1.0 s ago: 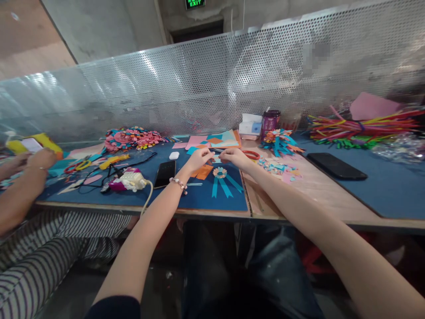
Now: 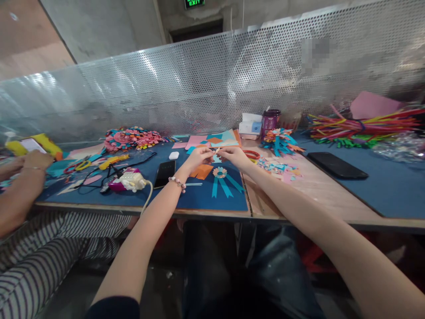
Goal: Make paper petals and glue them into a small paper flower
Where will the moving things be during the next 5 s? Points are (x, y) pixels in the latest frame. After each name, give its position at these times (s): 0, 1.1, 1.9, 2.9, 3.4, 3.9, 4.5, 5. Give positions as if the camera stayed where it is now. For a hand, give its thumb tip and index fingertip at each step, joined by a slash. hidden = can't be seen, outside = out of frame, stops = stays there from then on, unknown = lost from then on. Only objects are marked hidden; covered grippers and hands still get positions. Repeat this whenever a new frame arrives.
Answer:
small cream paper petal: (216, 152) (219, 151) (218, 152) (227, 163) stops
cream paper rectangle: hidden hidden hidden hidden hidden hidden (217, 144) (219, 152)
left hand: (215, 153)/(214, 156) (217, 152)/(219, 149) (216, 154)/(217, 148) (211, 157)/(212, 156) (207, 151)/(209, 151) (205, 149)/(207, 149) (199, 146)/(199, 146) (216, 152)/(215, 150)
right hand: (218, 153)/(216, 155) (222, 153)/(220, 157) (221, 153)/(221, 157) (231, 161)/(229, 162) (231, 148)/(228, 150) unknown

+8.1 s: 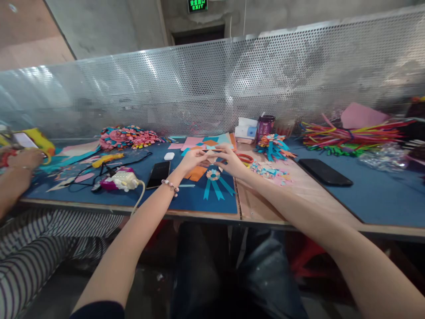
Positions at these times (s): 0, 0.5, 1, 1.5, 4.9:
cream paper rectangle: (211, 154) (210, 153) (210, 155) (211, 156) (220, 132)
left hand: (210, 156)/(209, 157) (211, 157)/(213, 153) (214, 162)/(213, 156) (212, 159)/(210, 157) (221, 130)/(218, 135)

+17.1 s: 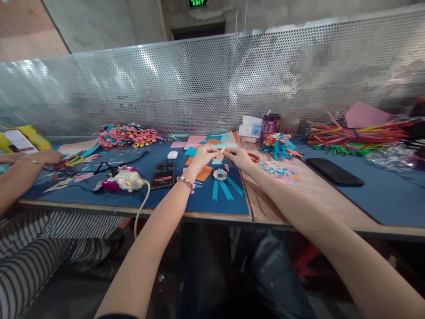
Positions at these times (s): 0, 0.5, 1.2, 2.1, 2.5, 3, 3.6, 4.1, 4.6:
scissors with red and yellow handles: (248, 158) (248, 158) (248, 158) (248, 158) (248, 158) (248, 158) (238, 158) (234, 155) (226, 146)
right hand: (221, 152)/(223, 157) (222, 153)/(223, 157) (223, 154)/(225, 160) (224, 153)/(225, 157) (229, 155)/(229, 158) (231, 151)/(230, 152) (236, 162)/(240, 158) (231, 157)/(237, 152) (226, 156)/(229, 145)

